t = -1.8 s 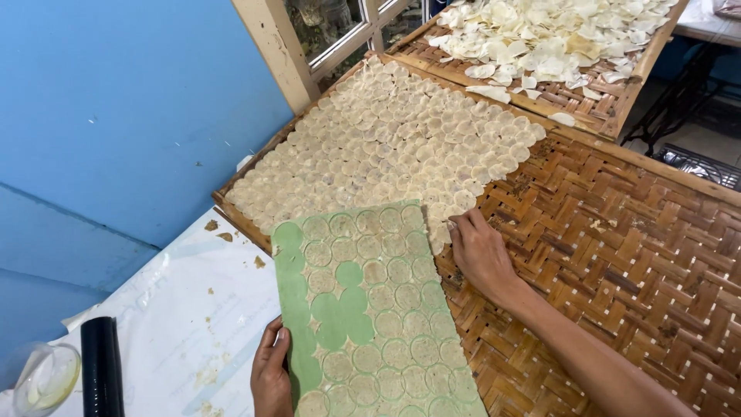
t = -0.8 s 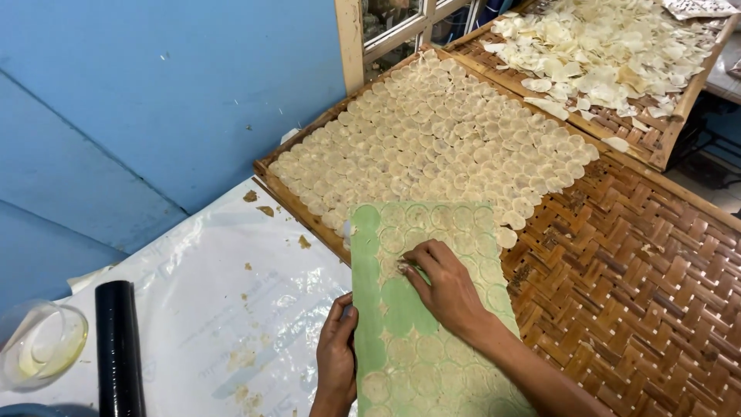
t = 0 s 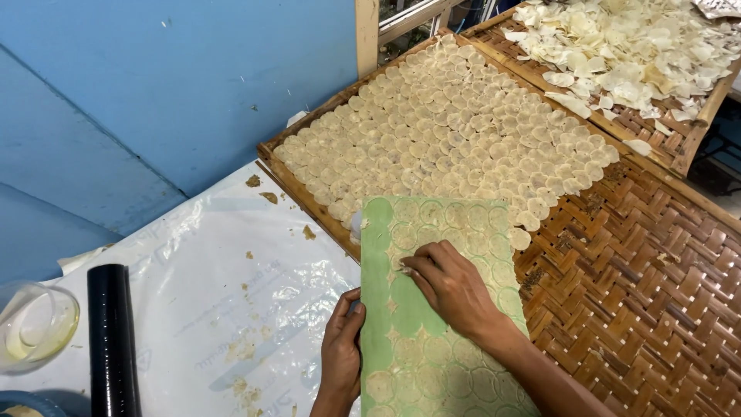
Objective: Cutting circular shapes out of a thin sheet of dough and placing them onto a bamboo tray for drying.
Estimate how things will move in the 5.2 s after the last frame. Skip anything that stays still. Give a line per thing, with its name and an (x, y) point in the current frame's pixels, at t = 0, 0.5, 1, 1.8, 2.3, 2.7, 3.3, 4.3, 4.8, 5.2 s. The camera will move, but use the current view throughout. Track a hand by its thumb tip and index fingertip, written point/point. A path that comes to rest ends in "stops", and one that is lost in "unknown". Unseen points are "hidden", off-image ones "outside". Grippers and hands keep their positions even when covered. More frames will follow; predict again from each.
small metal pick: (404, 268) (403, 272) (467, 234) (460, 279) (432, 284) (472, 280) (527, 270) (544, 224) (543, 229) (486, 263)
thin dough circle: (399, 262) (399, 262) (452, 244) (444, 293) (419, 297) (458, 289) hidden (534, 230) stops
left hand: (361, 308)/(374, 292) (360, 309)/(371, 292) (359, 310)/(371, 295) (367, 313)/(360, 276) (382, 319)/(386, 317) (389, 321)/(390, 320) (375, 314)/(385, 312) (377, 315)/(386, 309) (377, 315)/(362, 276) (374, 314)/(367, 282)
right hand: (410, 272)/(407, 261) (407, 274)/(408, 265) (470, 242)/(467, 235) (464, 282)/(454, 286) (434, 289)/(429, 291) (471, 286)/(467, 287) (532, 275)/(529, 273) (541, 229)/(546, 224) (541, 236)/(547, 218) (488, 271)/(484, 256)

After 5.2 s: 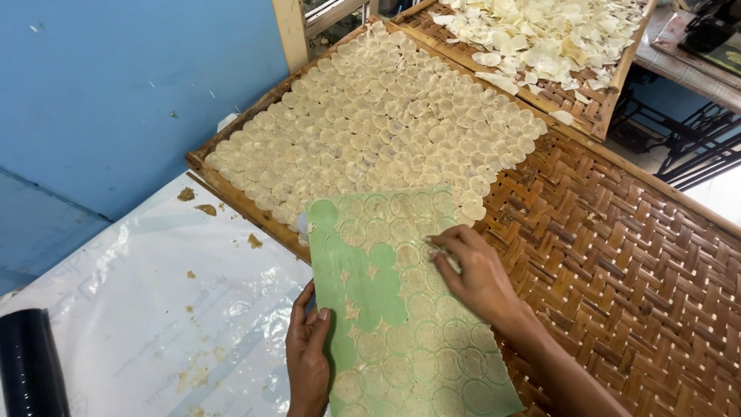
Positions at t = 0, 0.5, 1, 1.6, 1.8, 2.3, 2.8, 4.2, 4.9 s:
small metal pick: (433, 247) (412, 253) (421, 249) (495, 199) (494, 196) (455, 222) (414, 228) (506, 185) (503, 184)
thin dough circle: (408, 256) (408, 256) (413, 257) (492, 208) stops
thin dough circle: (403, 231) (403, 231) (403, 231) (403, 231) (403, 231) (403, 231) (403, 231) (494, 197) (495, 192)
right hand: (436, 254)/(431, 240) (416, 264)/(417, 250) (427, 255)/(422, 243) (496, 208)/(499, 201) (496, 201)/(499, 196) (454, 227)/(452, 212) (415, 235)/(416, 222) (508, 195)/(503, 191) (507, 193)/(508, 184)

